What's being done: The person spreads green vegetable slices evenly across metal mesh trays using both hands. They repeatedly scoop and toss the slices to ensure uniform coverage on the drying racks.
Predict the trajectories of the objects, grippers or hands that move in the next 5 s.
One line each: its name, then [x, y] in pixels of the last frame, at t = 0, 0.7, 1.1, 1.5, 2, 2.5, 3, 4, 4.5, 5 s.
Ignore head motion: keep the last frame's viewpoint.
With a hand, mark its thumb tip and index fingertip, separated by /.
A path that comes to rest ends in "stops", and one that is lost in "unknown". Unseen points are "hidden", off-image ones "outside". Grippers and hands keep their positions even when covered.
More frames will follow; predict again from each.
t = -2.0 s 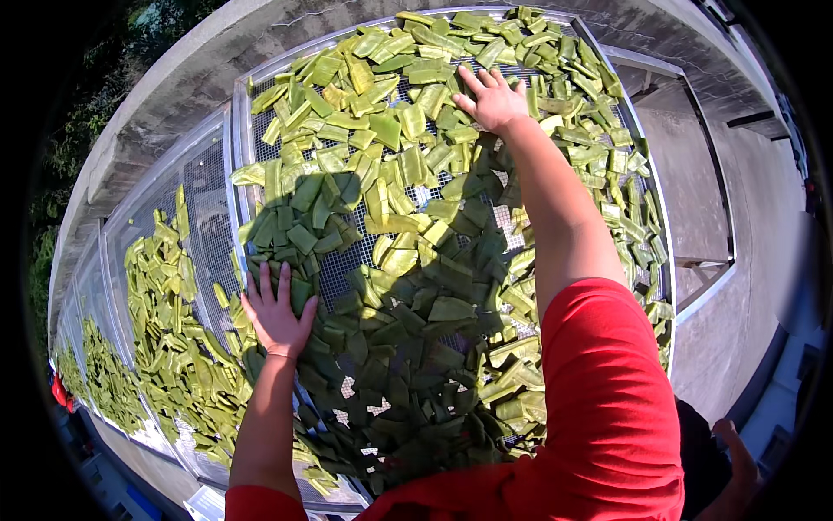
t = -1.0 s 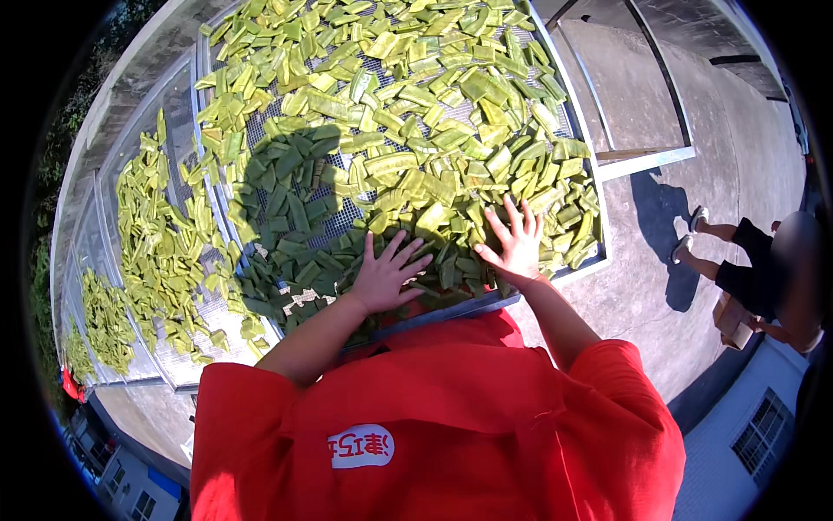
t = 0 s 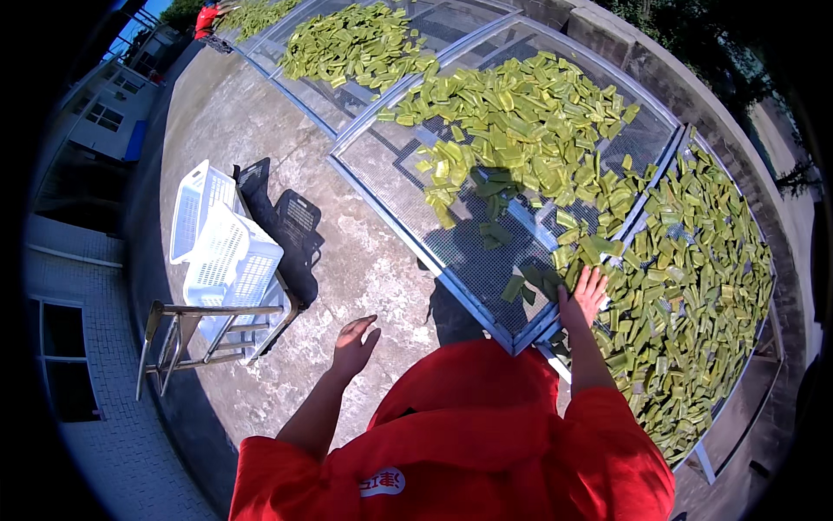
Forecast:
batch of green vegetable slices: [521, 130] [521, 130] [542, 123] [553, 115] [550, 140] [537, 130] [527, 105] [519, 68] stops
batch of green vegetable slices: [351, 46] [351, 46] [351, 46] [351, 46] [351, 46] [351, 46] [351, 46] [348, 67] [353, 63] [350, 45]
left hand: [378, 333]/[374, 319] [394, 149]/[385, 128] [462, 141]/[472, 102] [546, 107]/[560, 84] [473, 73]/[484, 54] [453, 79]/[462, 64] [465, 79]/[472, 63] [298, 72]/[292, 79] [333, 73]/[340, 72] [374, 92]/[370, 78]
right hand: [559, 289]/[588, 266] [529, 250]/[562, 230] [475, 192]/[507, 183] [569, 139]/[591, 127] [631, 148]/[655, 147] [628, 111]/[648, 108] [550, 60]/[560, 60] [362, 36]/[373, 33] [368, 50]/[372, 60] [460, 52]/[470, 55]

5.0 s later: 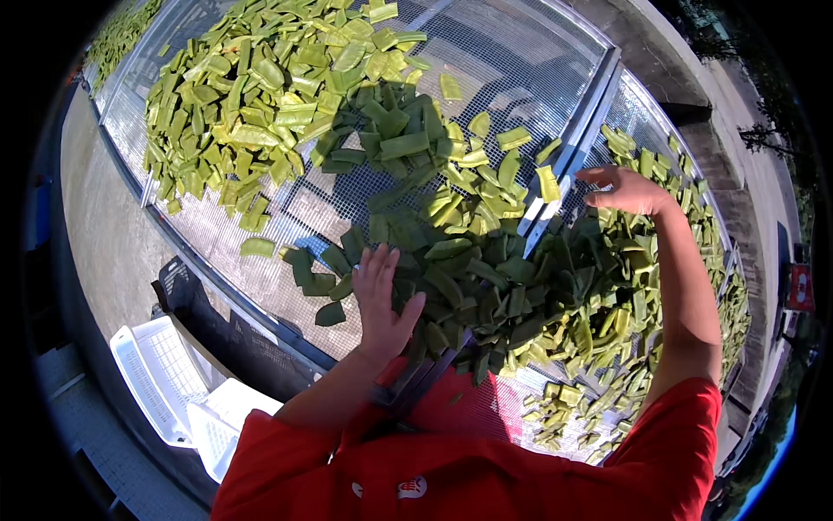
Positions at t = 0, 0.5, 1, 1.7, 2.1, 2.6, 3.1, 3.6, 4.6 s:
batch of green vegetable slices: [625, 287] [625, 287] [610, 308] [618, 342] [615, 315] [621, 273] [629, 255] [616, 256] [626, 274]
batch of green vegetable slices: [293, 124] [274, 94] stops
left hand: [420, 297]/[395, 252] [436, 296]/[421, 278] [589, 345]/[590, 304] [585, 441]/[599, 418] [556, 252]/[564, 219] [564, 278]/[569, 242] [565, 285]/[571, 248] [555, 278]/[564, 243] [557, 272]/[567, 236]
right hand: [588, 204]/[578, 174] [444, 278]/[448, 258] [594, 332]/[596, 307] [550, 436]/[570, 415] [598, 399]/[628, 378] [625, 222]/[643, 203] [594, 127]/[612, 111] [686, 215]/[700, 204] [653, 191]/[660, 171]

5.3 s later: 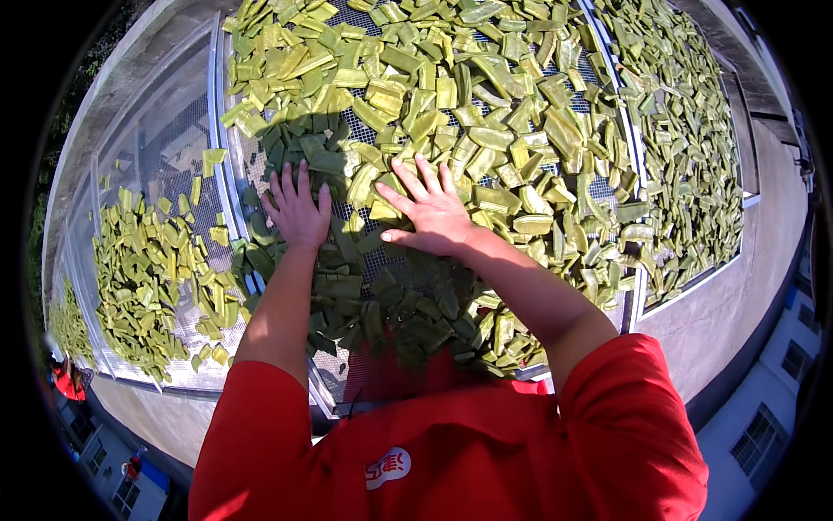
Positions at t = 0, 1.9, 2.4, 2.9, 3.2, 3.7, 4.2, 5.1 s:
batch of green vegetable slices: [429, 169] [432, 208] [404, 190] [422, 158] [410, 162] [399, 176] [399, 176] [404, 185]
left hand: [323, 188]/[299, 163] [382, 350]/[375, 325] [321, 358]/[311, 341] [205, 401]/[202, 393] [161, 388]/[172, 382] [137, 337]/[155, 333] [152, 331]/[158, 314] [285, 249]/[275, 214]
right hand: [387, 241]/[382, 182] [542, 337]/[551, 315] [377, 315]/[363, 282] [387, 294]/[370, 262] [325, 290]/[322, 264] [131, 293]/[138, 260] [169, 294]/[169, 287] [373, 234]/[410, 206]

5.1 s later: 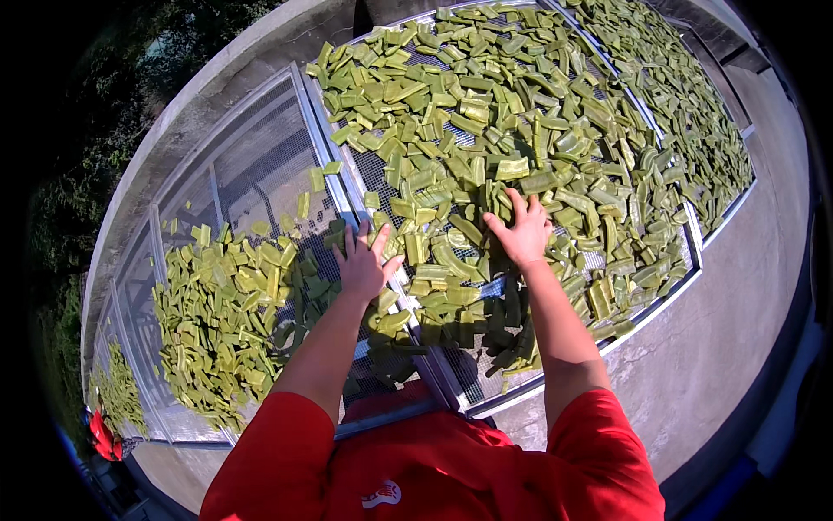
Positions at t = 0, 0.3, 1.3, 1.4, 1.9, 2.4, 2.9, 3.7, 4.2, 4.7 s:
batch of green vegetable slices: [501, 176] [488, 150] [491, 128] stops
batch of green vegetable slices: [228, 319] [228, 319] [228, 319] [229, 327] [260, 319] [251, 317] [231, 312] [266, 298] [276, 269] [283, 256]
left hand: [396, 258]/[382, 228] [347, 248]/[327, 229] [355, 271]/[321, 235] [312, 325]/[279, 290] [217, 393]/[209, 387] [197, 366]/[205, 359] [209, 247]/[232, 228] [213, 303]/[205, 297] [207, 267]/[191, 250] [212, 289]/[196, 273]
right hand: [487, 218]/[510, 191] [390, 216]/[384, 176] [339, 268]/[336, 230] [336, 314]/[328, 277] [269, 386]/[255, 343] [246, 385]/[247, 342] [261, 257]/[271, 246] [296, 276]/[302, 244] [274, 281]/[264, 251] [271, 134]/[265, 109]

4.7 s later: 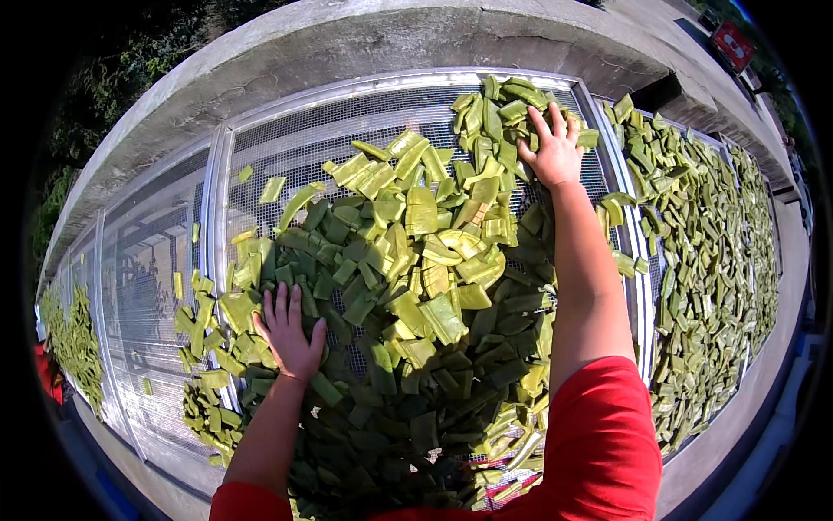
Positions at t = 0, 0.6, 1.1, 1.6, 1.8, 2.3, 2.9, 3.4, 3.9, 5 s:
batch of green vegetable slices: [416, 293] [387, 309] [361, 303] [376, 279] [375, 270] [350, 282] [377, 314] [410, 311] [422, 296] [440, 380]
left hand: [318, 323]/[294, 286] [335, 314]/[304, 280] unknown
right hand: [521, 145]/[532, 109] [448, 285]/[471, 212] [265, 187]/[270, 150] [419, 144]/[417, 110] [533, 119]/[539, 99] [284, 133]/[302, 101] [408, 296]/[407, 232] [482, 427]/[486, 390] [547, 201]/[556, 171] [492, 456]/[508, 421]

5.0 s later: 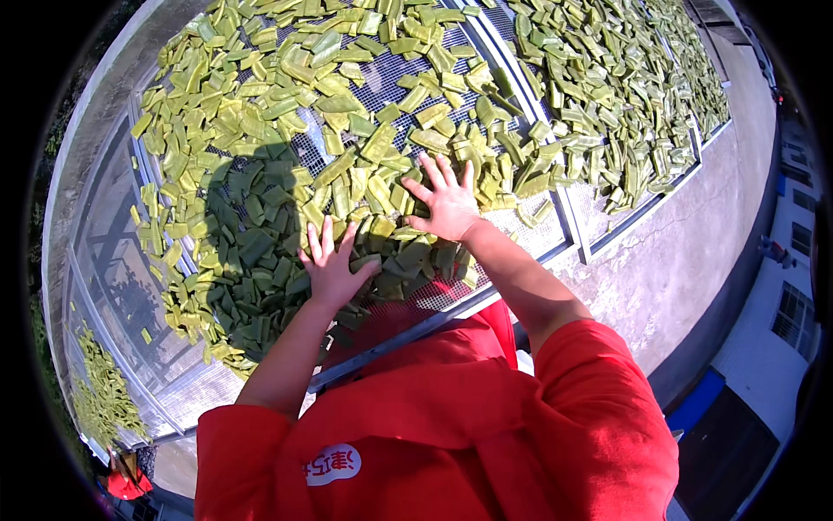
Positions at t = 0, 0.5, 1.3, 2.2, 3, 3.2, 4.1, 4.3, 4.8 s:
batch of green vegetable slices: [332, 163] [333, 181] [295, 216] [308, 172] [285, 184] [272, 190] [271, 198] [280, 216] [316, 207]
left hand: [377, 264]/[354, 224] [455, 309]/[460, 286] [310, 300]/[280, 295] [347, 238]/[324, 207] [239, 260]/[222, 240] [196, 295]/[179, 291] [201, 299]/[183, 296] [207, 291]/[185, 281] [359, 345]/[353, 318]
right hand: [410, 220]/[409, 179] [515, 225]/[529, 195] [320, 291]/[290, 257] [370, 123]/[356, 95] [345, 188]/[327, 158] [285, 265]/[254, 250] [257, 168]/[249, 136] [305, 179]/[300, 146] [422, 296]/[407, 275]

